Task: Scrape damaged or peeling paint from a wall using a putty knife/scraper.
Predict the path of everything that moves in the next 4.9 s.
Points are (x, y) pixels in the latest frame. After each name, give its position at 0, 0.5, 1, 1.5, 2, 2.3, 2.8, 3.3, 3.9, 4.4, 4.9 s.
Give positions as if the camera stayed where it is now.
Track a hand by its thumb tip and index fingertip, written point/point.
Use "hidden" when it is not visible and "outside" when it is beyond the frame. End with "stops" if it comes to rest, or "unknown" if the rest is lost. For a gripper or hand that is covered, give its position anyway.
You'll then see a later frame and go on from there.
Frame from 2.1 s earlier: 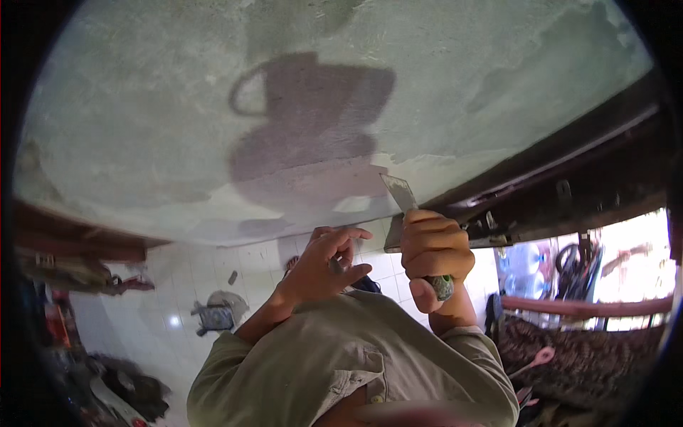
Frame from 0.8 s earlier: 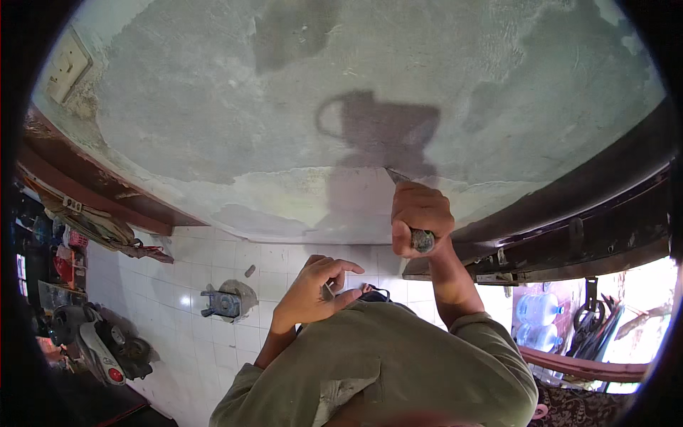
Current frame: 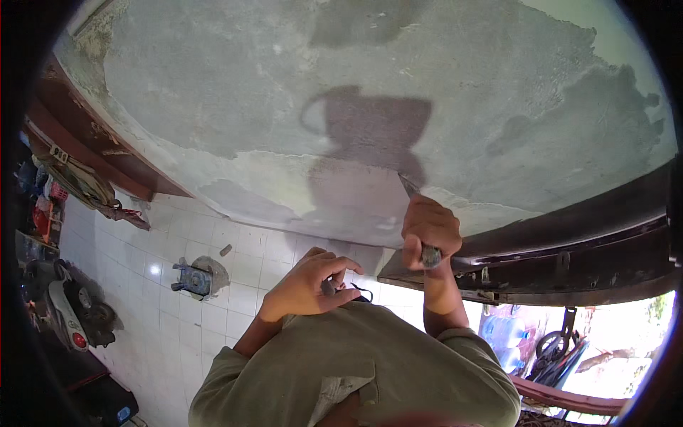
putty knife with green handle: (416, 207) (410, 207) (414, 215) (438, 235) (423, 226) (424, 223) (405, 222) (415, 219) (420, 237) (426, 237) (434, 231)
rolled sandpaper: (329, 286) (327, 287) (323, 290) (322, 291) (336, 290) (329, 291) (312, 294) (319, 291) (312, 297) (326, 295) (324, 288)
left hand: (354, 298)/(360, 277) (352, 297)/(357, 274) (350, 303)/(355, 281) (347, 300)/(350, 278) (360, 302)/(360, 282) (356, 299)/(355, 278) (335, 299)/(336, 277) (342, 297)/(345, 275) (337, 306)/(337, 285) (348, 303)/(349, 282) (348, 300)/(350, 280)
right hand: (397, 238)/(412, 245) (394, 246)/(404, 248) (389, 217)/(398, 228) (437, 236)/(432, 246) (423, 238)/(428, 249) (433, 257)/(427, 256) (419, 227)/(412, 237) (407, 232)/(410, 246) (397, 261)/(410, 266) (398, 272)/(413, 270) (417, 254)/(422, 265)

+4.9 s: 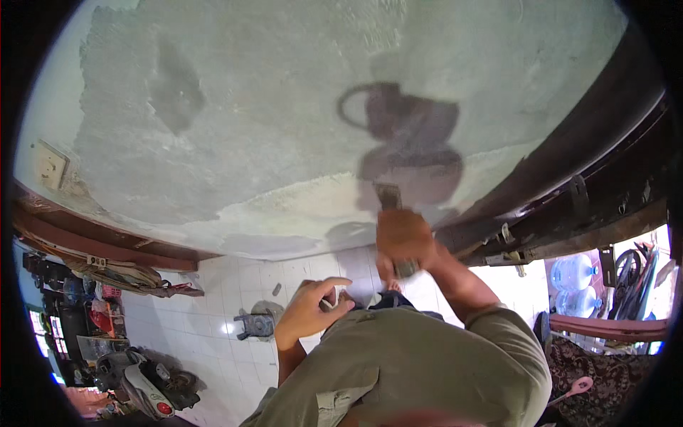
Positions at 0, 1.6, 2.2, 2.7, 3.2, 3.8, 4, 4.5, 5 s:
putty knife with green handle: (395, 221) (388, 215) (417, 275) (455, 267) (456, 256) (424, 239) (370, 259) (240, 290) (213, 270)
rolled sandpaper: (326, 304) (348, 307) (385, 271) (430, 247) (438, 241) (410, 218) (365, 237) (223, 289) (175, 298)
left hand: (352, 309)/(349, 290) (374, 306)/(370, 286) (389, 249)/(389, 240) (439, 230)/(432, 211) (286, 139)/(244, 113) (189, 170)/(145, 175) (192, 208)/(168, 216) (228, 294)/(242, 271) (178, 287)/(194, 290)
right hand: (381, 252)/(395, 259) (366, 216)/(383, 220) (394, 289)/(394, 258) (427, 270)/(436, 245) (429, 262)/(439, 245) (403, 248)/(409, 221) (350, 266)/(358, 237) (233, 300)/(232, 284) (205, 294)/(221, 287)

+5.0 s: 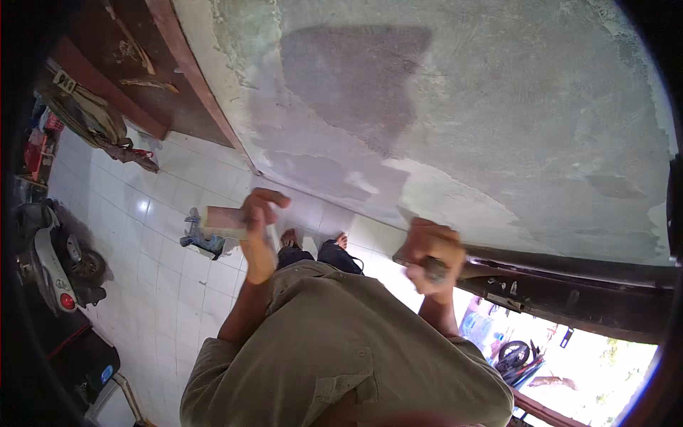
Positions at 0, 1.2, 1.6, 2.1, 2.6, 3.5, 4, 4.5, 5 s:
putty knife with green handle: (424, 244) (459, 238) (465, 219) (455, 224) (448, 220) (435, 211) (401, 212) (370, 210) (377, 208)
rolled sandpaper: (229, 220) (232, 230) (255, 233) (262, 224) (263, 221) (261, 223) (285, 217) (259, 228) (265, 219)
left hand: (256, 208)/(270, 219) (271, 215)/(268, 226) (295, 224)/(285, 235) (306, 215)/(292, 227) (308, 215)/(293, 228) (301, 218)/(288, 228) (315, 220)/(303, 230) (284, 224)/(273, 233) (288, 217)/(278, 223)
right hand: (391, 270)/(410, 264) (446, 256)/(448, 268) (458, 242)/(452, 258) (447, 214)/(444, 235) (423, 249)/(426, 258) (423, 224)/(424, 233) (384, 222)/(386, 234) (351, 218)/(358, 230) (351, 216)/(362, 230)

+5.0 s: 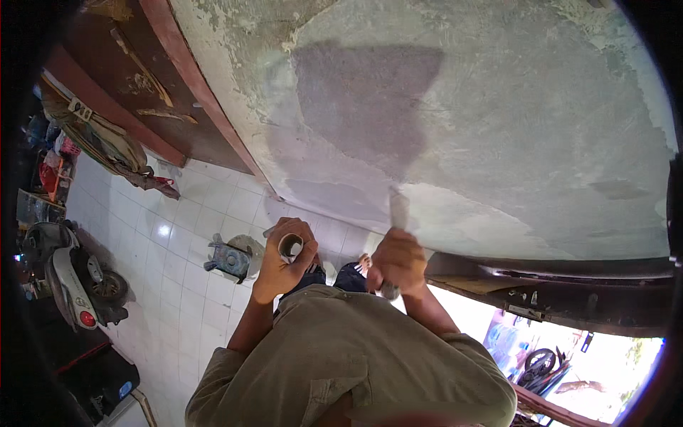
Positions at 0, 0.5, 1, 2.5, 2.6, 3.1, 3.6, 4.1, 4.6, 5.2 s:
putty knife with green handle: (397, 233) (411, 226) (405, 239) (422, 283) (429, 275) (434, 241) (435, 243) (429, 240) (437, 239) (434, 230)
rolled sandpaper: (291, 248) (282, 253) (280, 251) (342, 245) (335, 240) (335, 243) (346, 245) (337, 246) (340, 247) (342, 244)
left hand: (314, 245)/(304, 252) (309, 250)/(298, 256) (308, 250)/(297, 255) (339, 255)/(333, 243) (335, 254)/(325, 247) (351, 256)/(358, 242) (361, 261)/(368, 248) (354, 261)/(364, 248) (356, 263)/(365, 252) (361, 261)/(370, 250)
right hand: (373, 242)/(384, 254) (387, 236)/(391, 237) (379, 233)/(389, 249) (393, 295)/(399, 301) (400, 288)/(406, 294) (410, 248)/(419, 260) (405, 257)/(420, 270) (398, 256)/(416, 271) (404, 252)/(422, 263) (407, 246)/(422, 261)

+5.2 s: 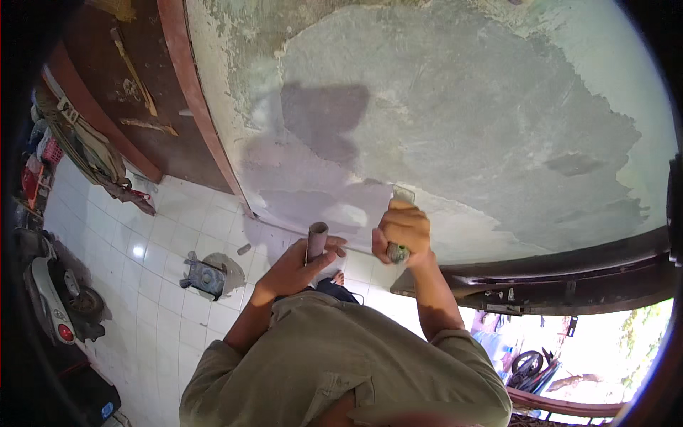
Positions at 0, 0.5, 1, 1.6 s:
right hand: (377, 236)/(391, 248) (377, 234)/(390, 244) (380, 223)/(392, 236) (376, 250)/(390, 257)

